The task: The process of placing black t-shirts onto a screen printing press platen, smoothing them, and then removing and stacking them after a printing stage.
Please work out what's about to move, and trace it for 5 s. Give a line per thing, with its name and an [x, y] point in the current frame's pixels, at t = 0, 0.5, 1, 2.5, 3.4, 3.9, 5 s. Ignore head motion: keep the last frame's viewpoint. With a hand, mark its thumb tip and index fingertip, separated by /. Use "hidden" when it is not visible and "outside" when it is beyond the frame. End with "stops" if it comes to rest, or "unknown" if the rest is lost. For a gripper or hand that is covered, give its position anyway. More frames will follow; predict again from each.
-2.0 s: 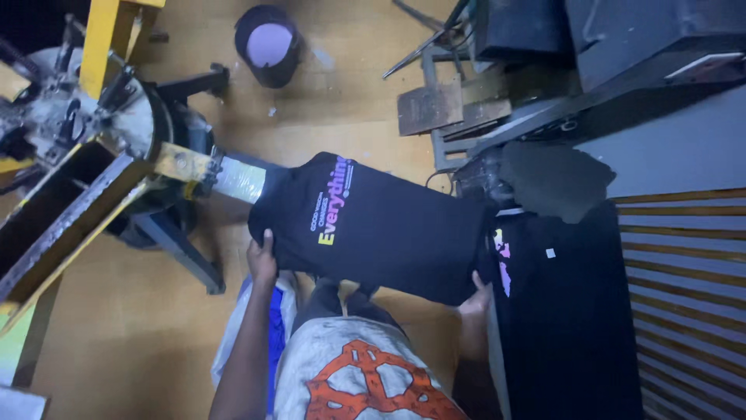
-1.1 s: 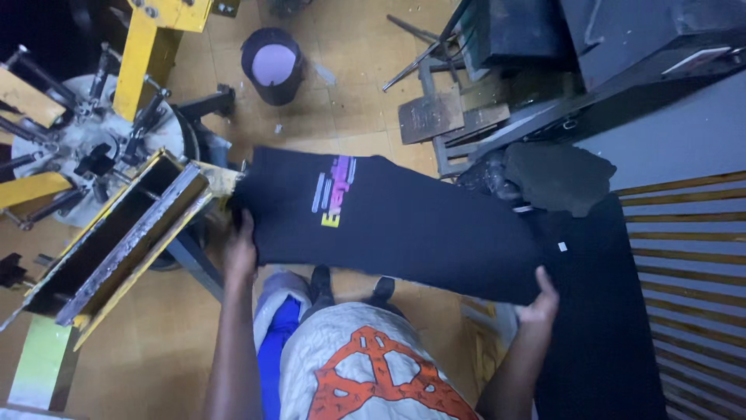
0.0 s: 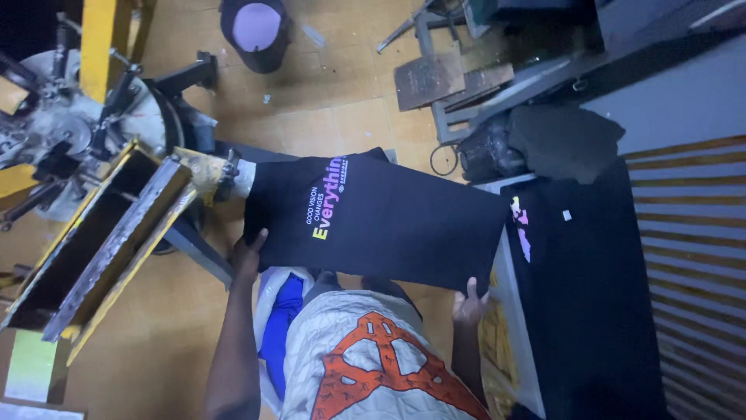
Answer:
black printed t-shirt: [375, 219] [373, 217] [374, 214] [375, 227] [382, 197] [379, 200] [375, 200]
left hand: [266, 225]/[259, 230] [250, 230]/[253, 236] [259, 224]/[259, 233] [253, 293]/[258, 290] [276, 161]/[278, 160] [255, 202]/[257, 203] [371, 244]/[372, 221]
right hand: [472, 272]/[493, 278] [481, 283]/[488, 282] [467, 279]/[475, 282] [484, 322]/[487, 303] [511, 238]/[508, 237] [504, 253]/[503, 248] [360, 235]/[380, 211]

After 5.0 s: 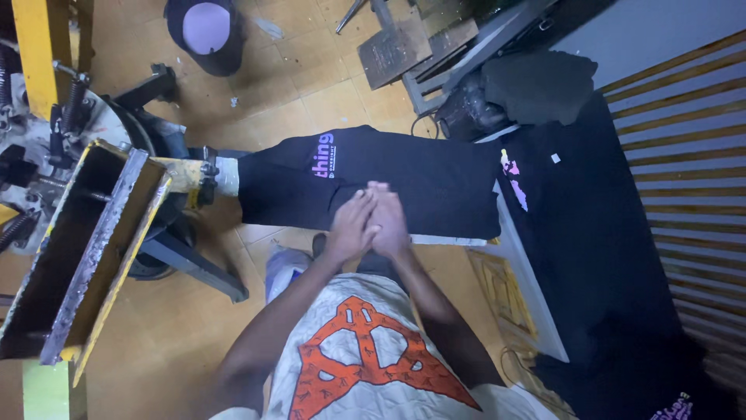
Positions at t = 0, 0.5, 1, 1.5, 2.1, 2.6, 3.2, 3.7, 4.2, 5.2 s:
black printed t-shirt: [368, 177] [371, 183] [369, 184] [368, 191] [366, 190] [361, 192] [357, 191] [363, 184] [377, 184] [364, 184]
left hand: [373, 220]/[370, 198] [342, 230]/[339, 198] [298, 224]/[281, 205] [271, 212]/[260, 222] [260, 213]/[267, 213] [257, 206]/[268, 211] [253, 214]/[253, 216] [327, 192]/[304, 171] [291, 132]/[271, 132] [270, 102]/[261, 103]
right hand: [360, 216]/[375, 189] [411, 212]/[433, 190] [479, 213]/[493, 204] [382, 202]/[386, 194] [289, 205]/[275, 187] [290, 225]/[273, 218] [340, 204]/[357, 171] [418, 204]/[447, 185] [486, 136]/[490, 144] [490, 128]/[493, 125]

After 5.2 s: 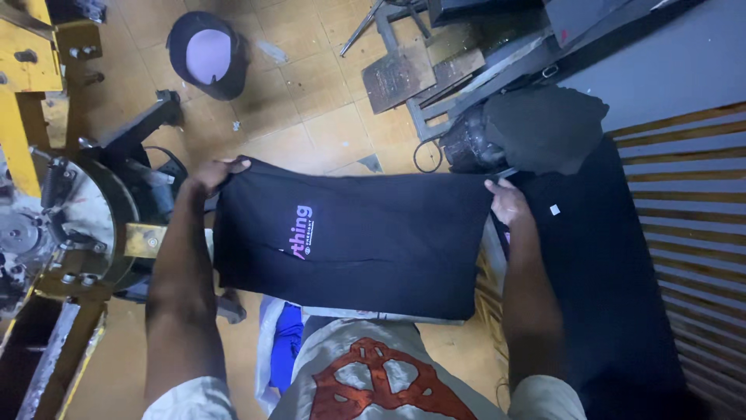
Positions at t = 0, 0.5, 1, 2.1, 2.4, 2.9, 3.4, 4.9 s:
black printed t-shirt: [350, 243] [351, 233] [354, 257] [350, 257] [346, 259] [343, 261] [349, 255] [395, 266]
left hand: [254, 165]/[248, 162] [258, 154]/[257, 154] [239, 240]/[238, 233] [248, 220]/[240, 220] [244, 237]/[232, 237] [336, 233]/[329, 207] [350, 236]/[336, 203] [392, 290]/[387, 254]
right hand: [487, 184]/[490, 180] [502, 191]/[503, 183] [492, 267]/[486, 257] [300, 241]/[314, 234] [306, 251]/[315, 248] [319, 240]/[320, 218] [403, 235]/[428, 211] [542, 270]/[558, 269]

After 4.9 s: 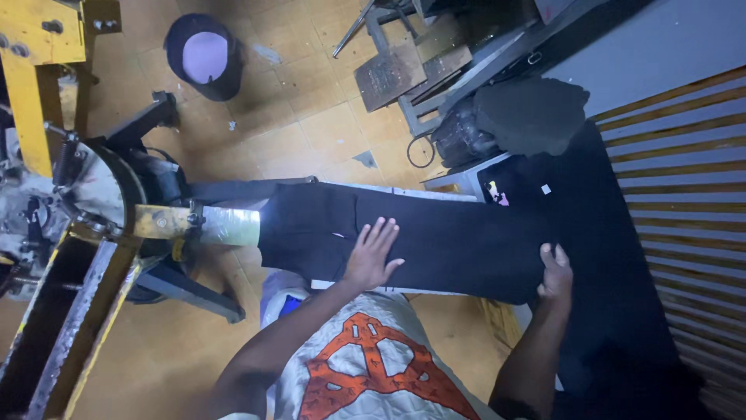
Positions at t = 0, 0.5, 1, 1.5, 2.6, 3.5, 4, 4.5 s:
black printed t-shirt: [402, 243] [357, 238] [349, 237] stops
left hand: [404, 260]/[397, 227] [394, 264]/[390, 242] [371, 270]/[363, 258] [353, 266]/[352, 266] [384, 261]/[372, 222] [383, 226]/[372, 195] [377, 257]/[363, 224] [376, 262]/[362, 230]
right hand: [542, 242]/[557, 242] [397, 233]/[408, 205] [358, 233]/[367, 207] [395, 250]/[392, 239] [395, 244]/[409, 224] [387, 212]/[405, 191] [422, 240]/[444, 238] [428, 236]/[439, 232]

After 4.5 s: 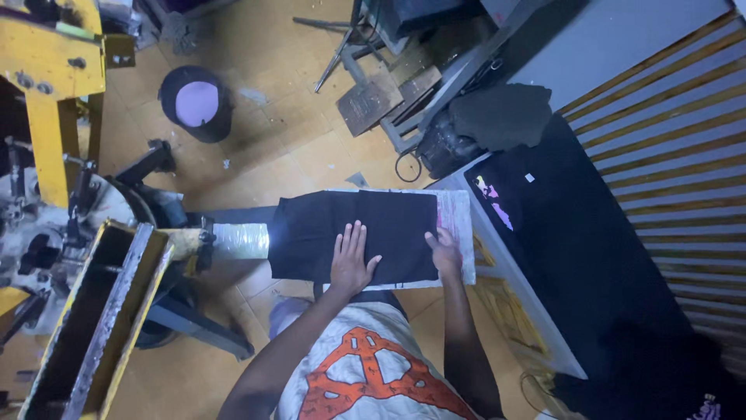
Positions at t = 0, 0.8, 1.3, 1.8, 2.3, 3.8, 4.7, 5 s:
black printed t-shirt: [353, 238] [426, 245] [393, 242] [391, 246] [391, 245] [390, 247] [391, 246] [394, 241]
left hand: [381, 255]/[364, 227] [435, 271]/[433, 246] [351, 242]/[360, 236] [353, 247]/[356, 247] [379, 239]/[377, 222] [390, 286]/[365, 243] [363, 281]/[345, 274] [373, 268]/[362, 267]
right hand: [426, 231]/[436, 227] [491, 242]/[504, 220] [359, 246]/[359, 217] [353, 257]/[354, 227] [377, 263]/[376, 255] [379, 216]/[390, 193] [366, 280]/[372, 247] [371, 293]/[369, 253]

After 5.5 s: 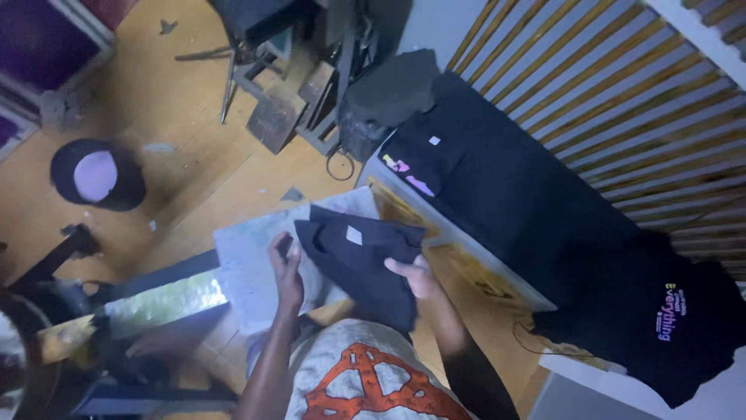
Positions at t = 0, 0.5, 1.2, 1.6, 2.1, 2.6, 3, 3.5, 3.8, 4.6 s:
black printed t-shirt: [364, 261] [429, 269] [434, 206] [434, 157] [430, 160] [431, 144] stops
left hand: [297, 245]/[290, 236] [389, 261]/[395, 267] [428, 160]/[421, 158] [421, 133]/[416, 127] [414, 124]/[414, 119] [431, 134]/[433, 115] [434, 140]/[427, 124] [424, 168]/[407, 153] [475, 199]/[466, 203] [597, 274]/[586, 288]
right hand: [381, 261]/[386, 241] [457, 258]/[450, 252] [472, 200]/[476, 202] [467, 148]/[477, 152] [460, 164]/[470, 163] [423, 156]/[432, 138] [444, 152]/[454, 140] [454, 183]/[461, 167] [479, 209]/[478, 205] [597, 284]/[591, 281]

